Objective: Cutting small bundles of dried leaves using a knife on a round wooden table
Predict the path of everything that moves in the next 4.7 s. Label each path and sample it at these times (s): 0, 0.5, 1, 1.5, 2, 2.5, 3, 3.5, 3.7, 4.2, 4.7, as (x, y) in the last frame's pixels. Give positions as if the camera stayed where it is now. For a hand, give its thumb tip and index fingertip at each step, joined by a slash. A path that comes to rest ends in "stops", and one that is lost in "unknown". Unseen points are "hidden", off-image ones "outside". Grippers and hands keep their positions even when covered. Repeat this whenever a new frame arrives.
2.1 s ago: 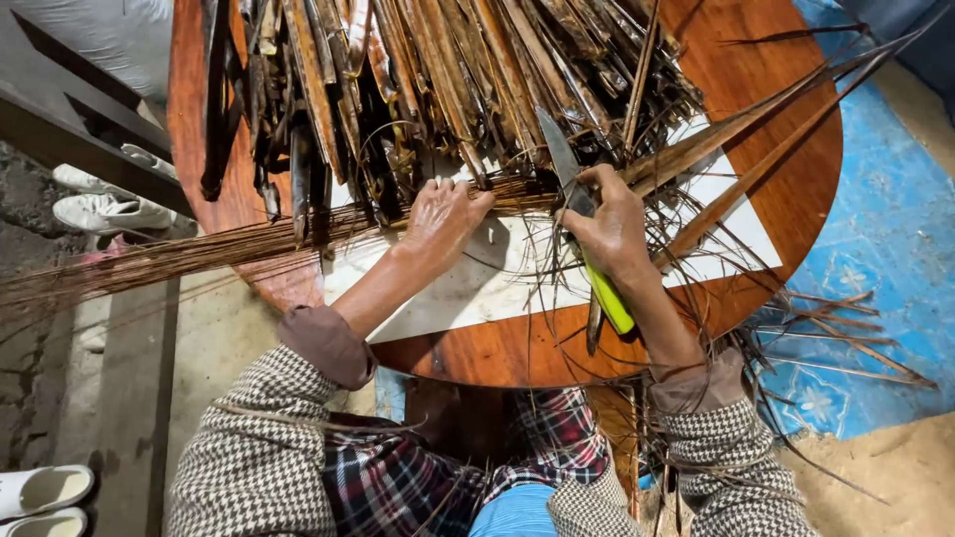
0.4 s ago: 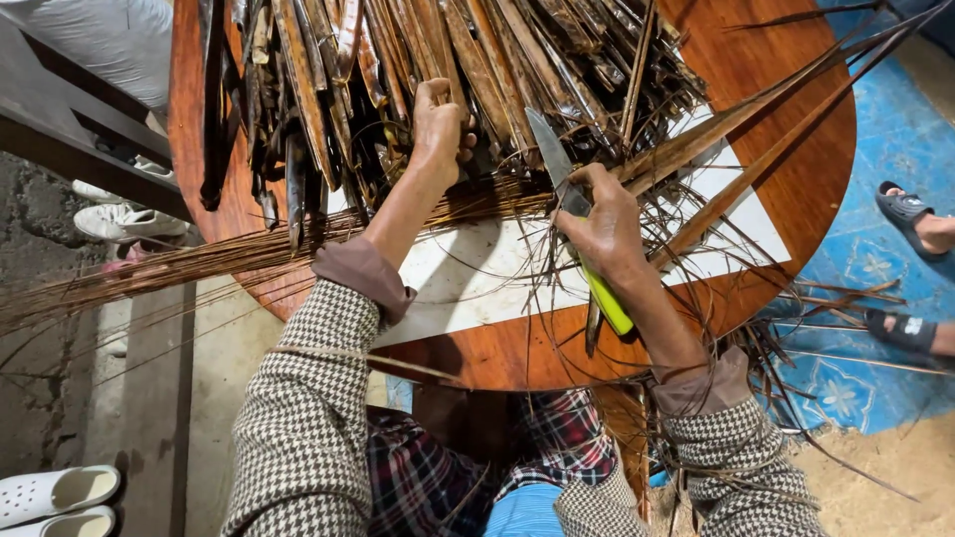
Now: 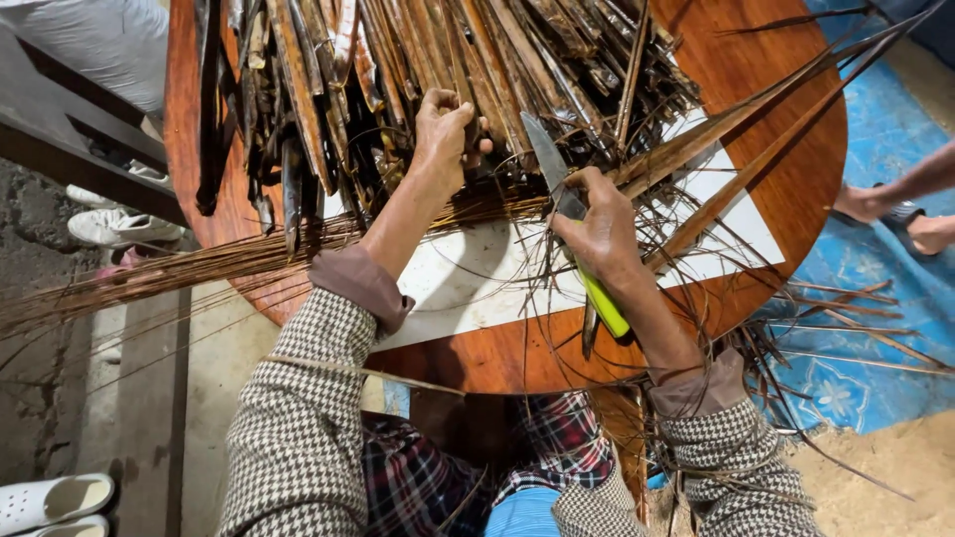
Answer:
knife with lime-green handle: (575, 233) (578, 245) (575, 240) (593, 276) (590, 305) (567, 299) (567, 297) (568, 297) (565, 298) (571, 279) (596, 261)
long dried brown leaf with stiff midrib: (445, 67) (632, 58) (611, 87) (625, 114) (626, 115) (630, 118) (624, 116) (626, 114) (626, 109) (622, 118) (615, 154)
left hand: (466, 107)/(461, 102) (535, 145)/(549, 129) (480, 169)/(486, 161) (471, 177)/(468, 161) (486, 173)/(485, 170) (498, 175)/(495, 178) (495, 174)/(491, 175) (498, 178)/(495, 178) (500, 181)/(498, 179) (515, 197)/(525, 205) (523, 215)/(525, 210)
right hand: (558, 217)/(566, 186) (550, 224)/(559, 193) (534, 238)/(563, 181) (570, 271)/(576, 205) (565, 268)/(563, 207) (543, 261)/(541, 192) (541, 259)/(539, 192) (540, 256)/(538, 193) (539, 254)/(538, 193) (546, 228)/(544, 183) (574, 216)/(568, 201)

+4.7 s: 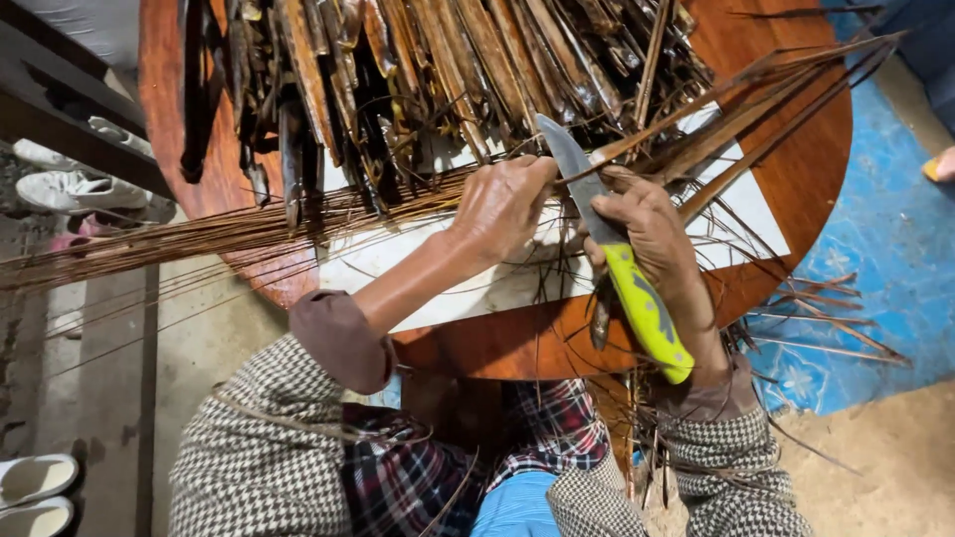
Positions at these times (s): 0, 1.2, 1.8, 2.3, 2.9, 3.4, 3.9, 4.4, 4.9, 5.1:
knife with lime-green handle: (615, 248) (605, 205) (594, 218) (596, 223) (599, 220) (638, 204) (589, 229) (587, 234) (669, 196) (690, 194)
long dried brown leaf with stiff midrib: (642, 137) (613, 116) (626, 110) (595, 120) (599, 121) (593, 132) (574, 137) (551, 154) (537, 171) (520, 175)
left hand: (540, 197)/(542, 192) (556, 138)/(568, 124) (531, 147)/(538, 149) (512, 172)/(527, 164) (508, 179)/(522, 170) (504, 174)/(516, 178) (503, 175)/(517, 169) (505, 185)/(521, 175) (509, 187)/(508, 203) (488, 186)/(496, 190)
right hand: (595, 201)/(588, 184) (605, 159)/(609, 135) (587, 168)/(593, 137) (588, 174)/(585, 148) (584, 172)/(576, 147) (630, 153)/(620, 127) (580, 179)/(577, 151) (576, 182)/(571, 153) (674, 150)/(683, 125) (700, 147)/(708, 128)

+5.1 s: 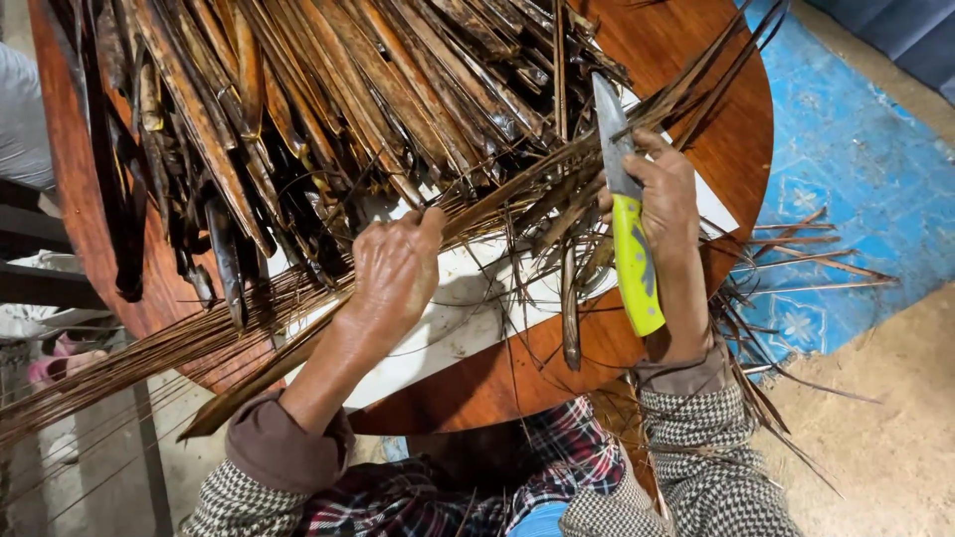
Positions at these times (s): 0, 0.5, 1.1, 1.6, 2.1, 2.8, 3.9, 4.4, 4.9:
knife with lime-green handle: (627, 204) (610, 249) (677, 274) (736, 305) (576, 278) (659, 192) (571, 291) (605, 287) (603, 305)
long dried brown leaf with stiff midrib: (455, 227) (441, 210) (433, 202) (440, 183) (505, 210) (488, 207) (562, 150) (560, 101) (561, 101)
left hand: (424, 247)/(433, 248) (428, 235)/(423, 232) (405, 209)/(417, 209) (440, 179)/(425, 184) (491, 226)/(505, 220) (442, 225)/(449, 228) (495, 211)/(503, 212) (517, 179)/(519, 187) (522, 197)/(525, 197)
right hand: (623, 159)/(628, 137) (583, 191)/(580, 199) (672, 223)/(681, 186) (733, 256)/(704, 216) (557, 228)/(549, 198) (666, 136)/(662, 106) (539, 244)/(528, 206) (582, 244)/(580, 218) (570, 247)/(564, 260)

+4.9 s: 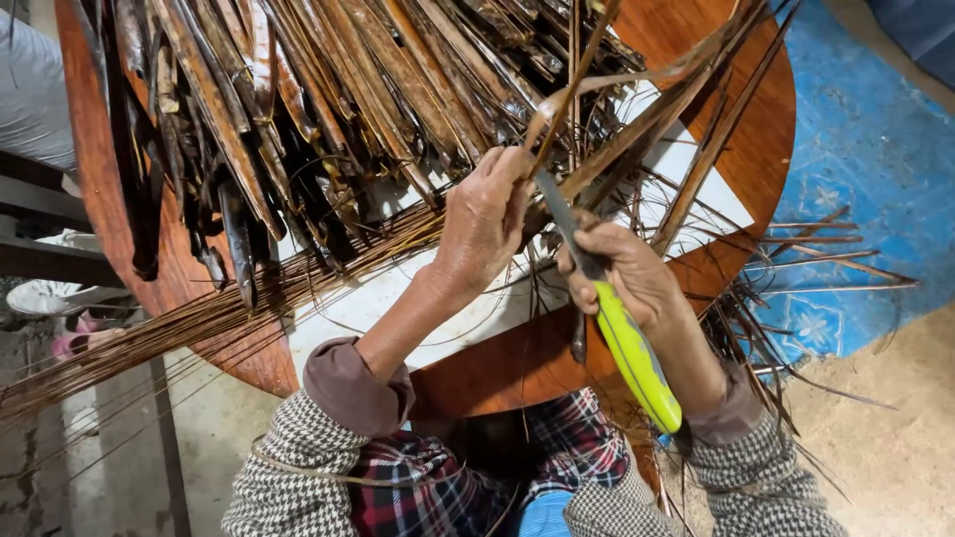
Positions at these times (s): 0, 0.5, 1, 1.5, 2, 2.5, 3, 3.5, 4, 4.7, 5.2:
knife with lime-green handle: (607, 295) (616, 317) (606, 329) (606, 320) (592, 315) (600, 317) (603, 325) (609, 314) (592, 310) (583, 326) (572, 327)
long dried brown leaf with stiff midrib: (571, 87) (551, 57) (526, 73) (525, 74) (540, 62) (518, 61) (566, 82) (531, 77) (529, 84) (555, 95) (522, 91)
left hand: (529, 183)/(531, 184) (516, 184)/(518, 183) (506, 180)/(512, 174) (517, 175)/(521, 170) (531, 188)/(527, 169) (518, 180)/(516, 161) (522, 179)/(518, 168) (513, 188)/(509, 184) (509, 183)/(510, 183) (519, 184)/(518, 191) (512, 174)/(515, 179)
right hand: (576, 236)/(570, 248) (584, 258)/(560, 233) (568, 276)/(542, 230) (577, 263)/(555, 259) (571, 259)/(550, 256) (570, 246)/(549, 255) (565, 244)/(549, 264) (576, 249)/(537, 245) (557, 250)/(525, 242) (547, 257)/(550, 279) (550, 258)/(531, 237)

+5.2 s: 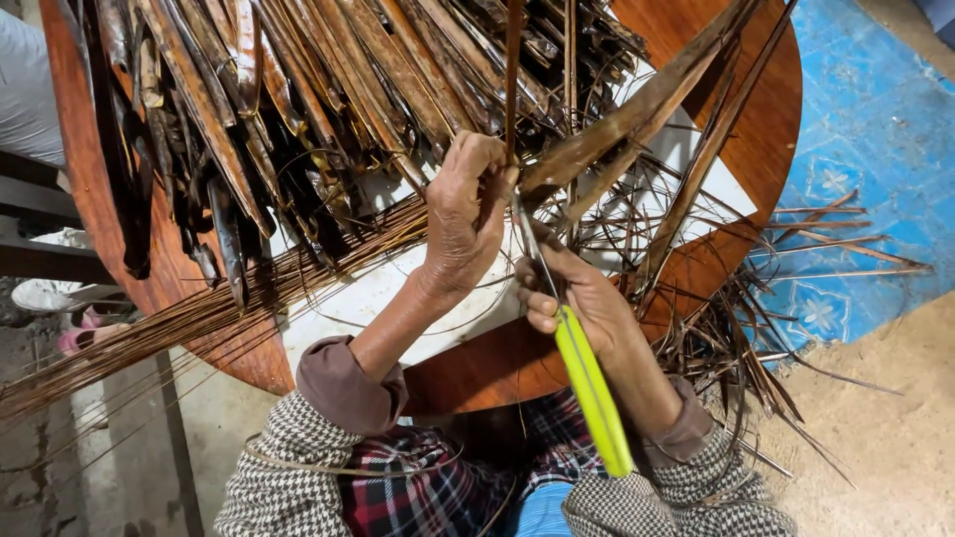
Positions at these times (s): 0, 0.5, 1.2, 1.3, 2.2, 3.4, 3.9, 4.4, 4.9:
knife with lime-green handle: (570, 321) (566, 317) (576, 315) (591, 299) (613, 286) (522, 252) (519, 263) (517, 271) (515, 277)
long dried brown leaf with stiff midrib: (513, 78) (519, 72) (539, 81) (509, 78) (501, 69) (520, 83) (537, 68) (573, 77) (607, 86)
left hand: (504, 165)/(506, 171) (515, 163)/(514, 172) (526, 181)/(526, 185) (521, 183)/(521, 190) (505, 195)/(502, 182) (445, 220)/(453, 224) (449, 189)/(455, 194) (439, 206)/(447, 204) (443, 211)/(439, 211)
right hand: (546, 251)/(526, 229) (542, 272)/(538, 209) (543, 260)/(535, 224) (560, 241)/(544, 243) (599, 201)/(556, 208) (500, 206)/(486, 171) (492, 221)/(480, 183) (491, 235)/(479, 198) (483, 248)/(474, 208)

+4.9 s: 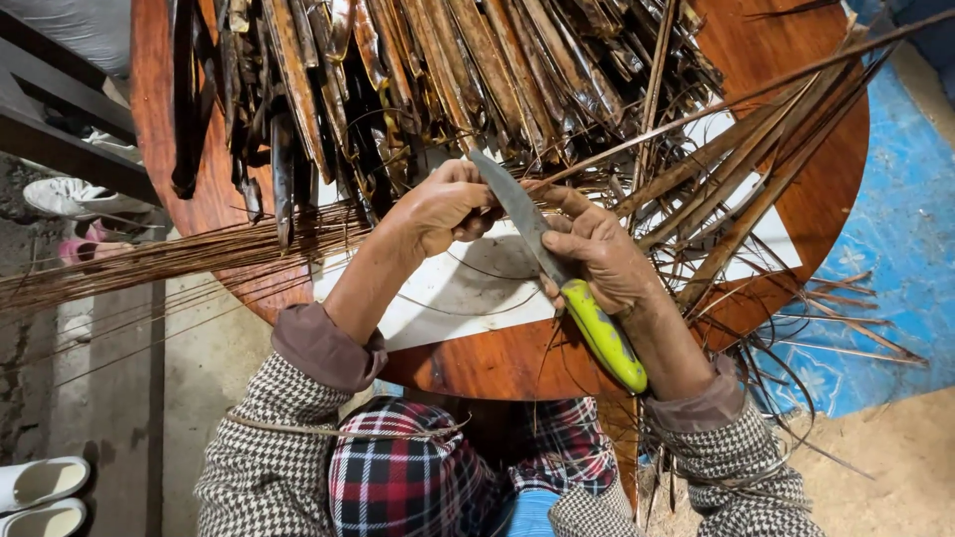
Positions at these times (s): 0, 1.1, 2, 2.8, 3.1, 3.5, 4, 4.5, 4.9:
knife with lime-green handle: (567, 277) (567, 287) (587, 260) (566, 282) (570, 282) (570, 284) (601, 257) (569, 281) (570, 278)
long dried brown leaf with stiff midrib: (709, 110) (681, 108) (689, 107) (679, 117) (674, 113) (677, 111) (667, 121) (654, 118) (682, 118)
left hand: (508, 198)/(505, 196) (510, 202)/(516, 206) (541, 199)/(544, 197) (517, 200)/(523, 211) (513, 207)/(522, 208) (519, 206)/(524, 212) (521, 216)/(526, 219) (503, 217)/(501, 217) (527, 217)/(536, 205)
right hand: (543, 241)/(542, 201) (541, 242)/(536, 203) (567, 215)/(573, 187) (547, 244)/(543, 204) (550, 245)/(546, 204) (547, 245)/(544, 201) (589, 215)/(590, 188) (546, 240)/(543, 203) (550, 236)/(552, 199)

